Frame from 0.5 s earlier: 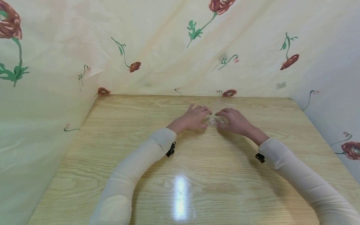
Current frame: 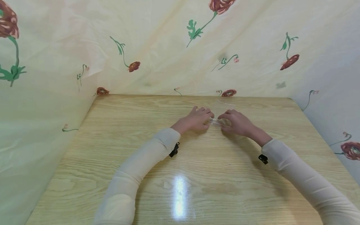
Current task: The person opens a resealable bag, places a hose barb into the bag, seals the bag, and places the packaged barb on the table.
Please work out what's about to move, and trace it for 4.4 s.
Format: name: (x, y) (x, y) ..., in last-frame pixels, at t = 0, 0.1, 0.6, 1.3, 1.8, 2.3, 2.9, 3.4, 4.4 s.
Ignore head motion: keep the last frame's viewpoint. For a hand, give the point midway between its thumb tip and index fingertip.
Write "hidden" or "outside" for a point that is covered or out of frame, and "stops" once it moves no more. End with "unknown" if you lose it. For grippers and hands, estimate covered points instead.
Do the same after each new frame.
small clear resealable bag: (218, 115) (218, 115) (220, 113) (221, 113) (219, 114) (215, 114) (206, 108) (199, 104) (183, 101)
left hand: (217, 121) (217, 122) (217, 124) (218, 125) (215, 122) (214, 120) (206, 109) (199, 102) (185, 96)
right hand: (226, 124) (227, 124) (231, 127) (233, 128) (230, 125) (228, 120) (220, 110) (213, 105) (192, 105)

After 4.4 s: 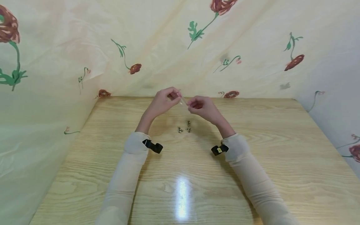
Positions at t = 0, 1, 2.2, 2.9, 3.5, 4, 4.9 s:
right hand: (193, 107) (190, 109) (188, 106) stops

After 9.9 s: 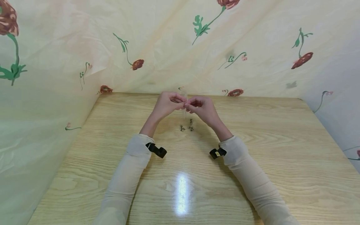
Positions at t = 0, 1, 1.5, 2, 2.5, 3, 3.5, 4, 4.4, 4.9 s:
left hand: (192, 103) (191, 103) (189, 102) (188, 103) (189, 102) (188, 102) (185, 101) (183, 101) (184, 100) (193, 99)
right hand: (191, 105) (190, 103) (188, 102) (188, 103) (189, 103) (190, 103) (193, 101) stops

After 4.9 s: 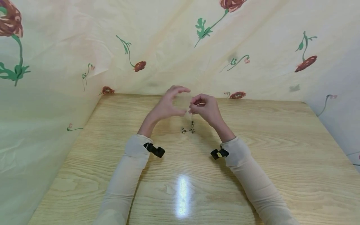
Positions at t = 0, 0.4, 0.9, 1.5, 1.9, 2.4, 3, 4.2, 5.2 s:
small clear resealable bag: (185, 105) (186, 110) (186, 110) (185, 110) (183, 110) (182, 111) (183, 112) stops
left hand: (195, 101) (201, 110) (198, 111) (196, 111) (194, 111) (195, 112) (193, 113) (191, 114) (189, 114)
right hand: (196, 105) (195, 106) (195, 107) (197, 107) (197, 108) (196, 111) (197, 113) (198, 123) (198, 133)

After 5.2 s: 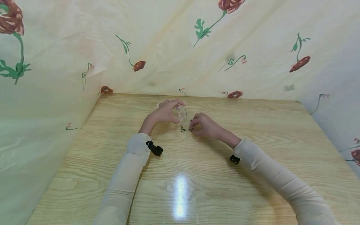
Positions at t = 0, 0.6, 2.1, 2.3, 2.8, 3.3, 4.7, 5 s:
small metal hose barb: (191, 129) (191, 130) (192, 129) (192, 126) (193, 114) (192, 108) (188, 109) (187, 110)
right hand: (197, 131) (198, 133) (200, 131) (200, 126) (199, 114) (198, 107) (194, 109) (193, 110)

